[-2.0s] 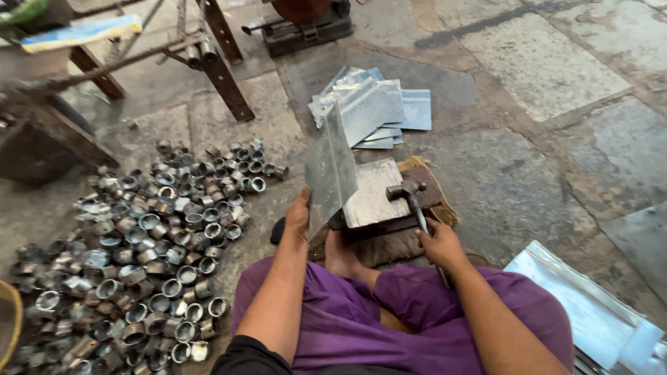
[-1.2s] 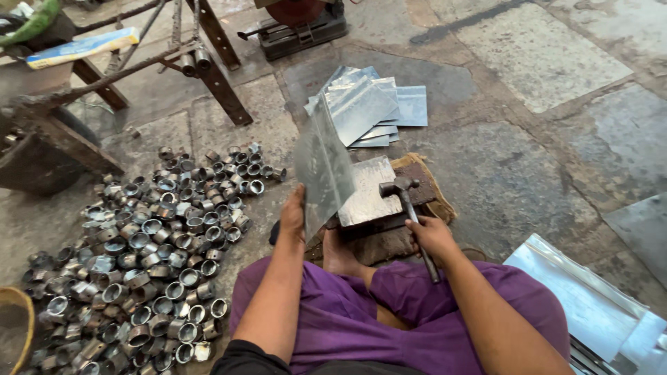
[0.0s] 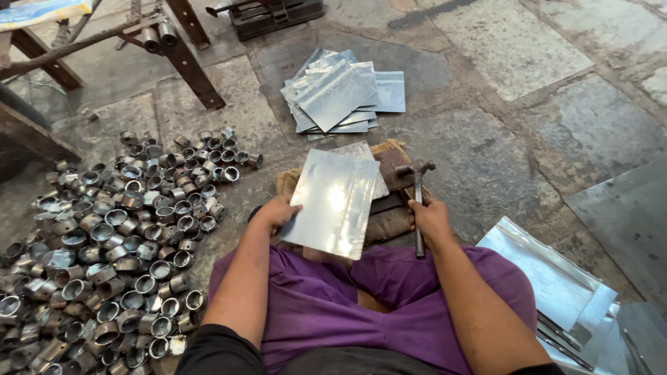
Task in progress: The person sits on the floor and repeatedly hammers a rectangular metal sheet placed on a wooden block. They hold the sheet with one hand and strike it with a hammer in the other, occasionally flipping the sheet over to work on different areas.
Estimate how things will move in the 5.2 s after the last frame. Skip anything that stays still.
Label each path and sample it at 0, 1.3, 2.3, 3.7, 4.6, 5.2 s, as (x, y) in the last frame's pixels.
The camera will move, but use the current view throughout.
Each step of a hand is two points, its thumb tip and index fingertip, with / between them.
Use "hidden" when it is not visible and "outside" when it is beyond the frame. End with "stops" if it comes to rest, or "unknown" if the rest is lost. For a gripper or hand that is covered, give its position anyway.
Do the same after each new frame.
claw hammer: (419, 196) (413, 189) (422, 175) (413, 196) stops
rectangular metal sheet: (332, 203) (349, 170) (356, 167) (319, 156) (321, 181) (327, 175)
left hand: (303, 206)/(300, 204) (337, 147)/(314, 137) (341, 144)/(317, 131) (308, 177)/(311, 197) (283, 193)/(276, 172) (293, 174)/(301, 163)
right hand: (410, 200)/(411, 203) (409, 200)/(418, 188) (418, 193)/(427, 180) (407, 198)/(407, 202) stops

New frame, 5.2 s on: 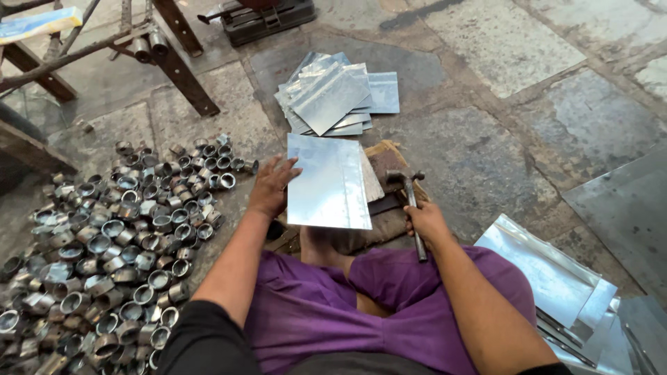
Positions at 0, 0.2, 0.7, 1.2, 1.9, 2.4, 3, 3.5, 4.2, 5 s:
claw hammer: (413, 203) (411, 202) (438, 179) (413, 186) (410, 189) (414, 199) (391, 193) (397, 197) stops
rectangular metal sheet: (327, 181) (334, 142) (353, 176) (362, 171) (355, 171) (322, 74) (335, 94) stops
rectangular metal sheet: (542, 267) (542, 267) (542, 267) (542, 267) (542, 267) (542, 267) (542, 267) (542, 267) (547, 257) (589, 187)
left hand: (293, 182)/(301, 171) (291, 147)/(287, 147) (342, 144)/(329, 135) (353, 143)/(337, 136) (340, 142)/(323, 141) (313, 123)/(307, 118) (301, 184)/(303, 182) (303, 192)/(301, 186) (304, 190)/(304, 188) (333, 197)/(332, 193)
right hand: (406, 207)/(405, 210) (404, 208)/(405, 212) (426, 195)/(429, 188) (408, 204)/(419, 187) (406, 209)/(413, 193) (408, 209)/(408, 213) (392, 209)/(393, 199) (413, 193)/(426, 185) (590, 296)/(592, 301) (612, 222)/(618, 210)

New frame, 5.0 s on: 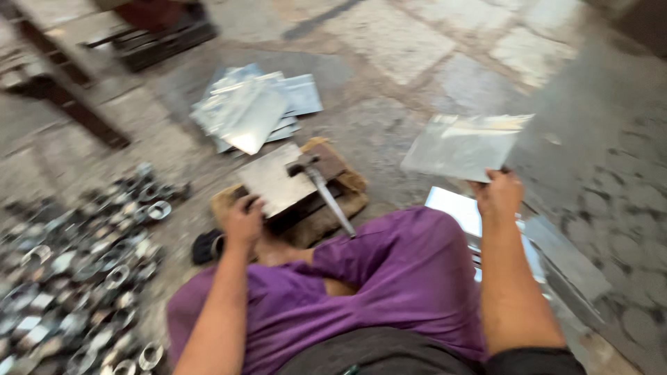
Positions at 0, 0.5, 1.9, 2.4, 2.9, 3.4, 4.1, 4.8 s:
claw hammer: (324, 194) (324, 194) (312, 188) (450, 169) (348, 134) (311, 196) (348, 174) (325, 180)
rectangular metal sheet: (466, 147) (320, 148) (228, 164) (231, 161) (229, 161) (230, 160) (237, 157) (235, 158)
left hand: (260, 202)/(259, 198) (338, 207)/(338, 202) (221, 178)/(208, 187) (224, 175)/(210, 186) (221, 174)/(208, 185) (224, 173)/(209, 184) stops
right hand: (488, 171)/(489, 162) (390, 180)/(384, 168) (313, 214)/(316, 209) (366, 163)/(373, 157) (340, 177)/(344, 176) (326, 216)/(333, 218) (317, 202)/(327, 194) (322, 203)/(331, 201)

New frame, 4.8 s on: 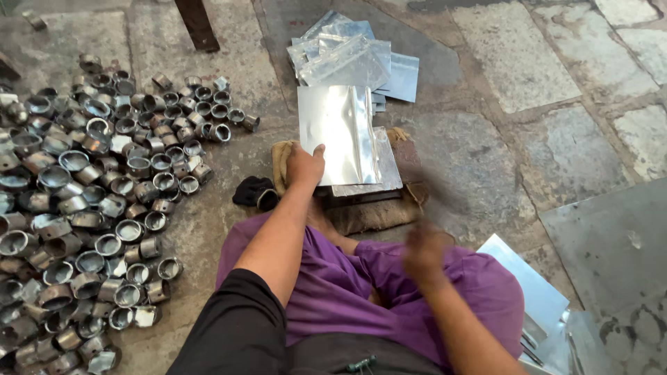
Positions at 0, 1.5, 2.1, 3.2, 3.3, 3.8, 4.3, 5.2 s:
claw hammer: (429, 206) (415, 180) (391, 196) (627, 298) (555, 289) (639, 279) (471, 160) (404, 187)
rectangular metal sheet: (339, 135) (337, 137) (338, 143) (341, 147) (342, 146) (341, 151) stops
right hand: (421, 231)/(426, 230) (425, 216)/(419, 234) (398, 223)/(405, 226) (460, 223)/(471, 215) (416, 228)/(425, 219) (497, 228)/(507, 220) (440, 210)/(447, 206) (524, 219)/(537, 213)

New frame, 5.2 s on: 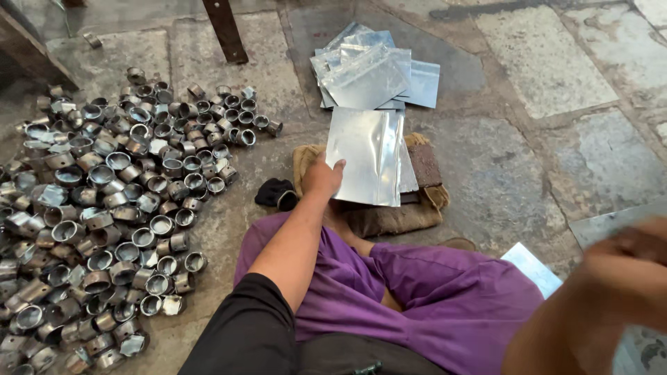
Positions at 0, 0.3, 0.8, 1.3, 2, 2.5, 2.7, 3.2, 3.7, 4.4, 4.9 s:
claw hammer: (425, 190) (407, 196) (489, 212) (647, 243) (635, 229) (405, 195) (507, 176) (413, 187) hidden hidden (654, 211)
rectangular metal sheet: (364, 156) (364, 154) (363, 158) (365, 160) (367, 168) (365, 172) (366, 178) (363, 170) (364, 175) stops
right hand: (549, 224)/(564, 218) (421, 234)/(428, 219) (483, 228)/(495, 216) (530, 213)/(538, 210) (542, 217)/(565, 219) (421, 233)/(430, 218) (468, 218)/(475, 215) (423, 230)/(429, 221) (481, 211)/(490, 206) (487, 220)/(497, 214) (542, 205)/(555, 198)

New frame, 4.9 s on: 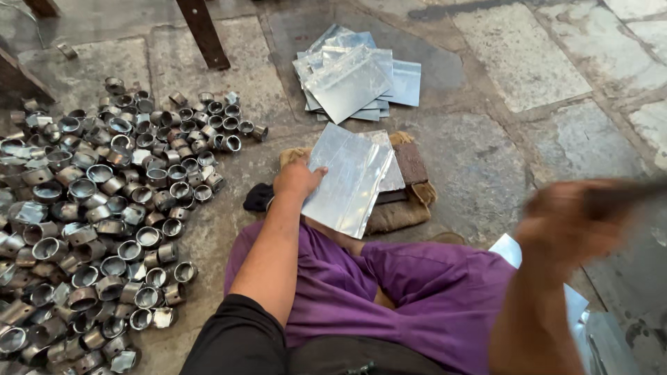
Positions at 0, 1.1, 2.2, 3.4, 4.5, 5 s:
claw hammer: (627, 195) (398, 190) hidden (435, 145) (465, 173) (412, 172)
right hand: (523, 196)/(534, 188) (413, 227)/(421, 213) (588, 169)/(582, 167) (430, 194)/(436, 192) (447, 198)/(452, 195) (423, 208)/(435, 194)

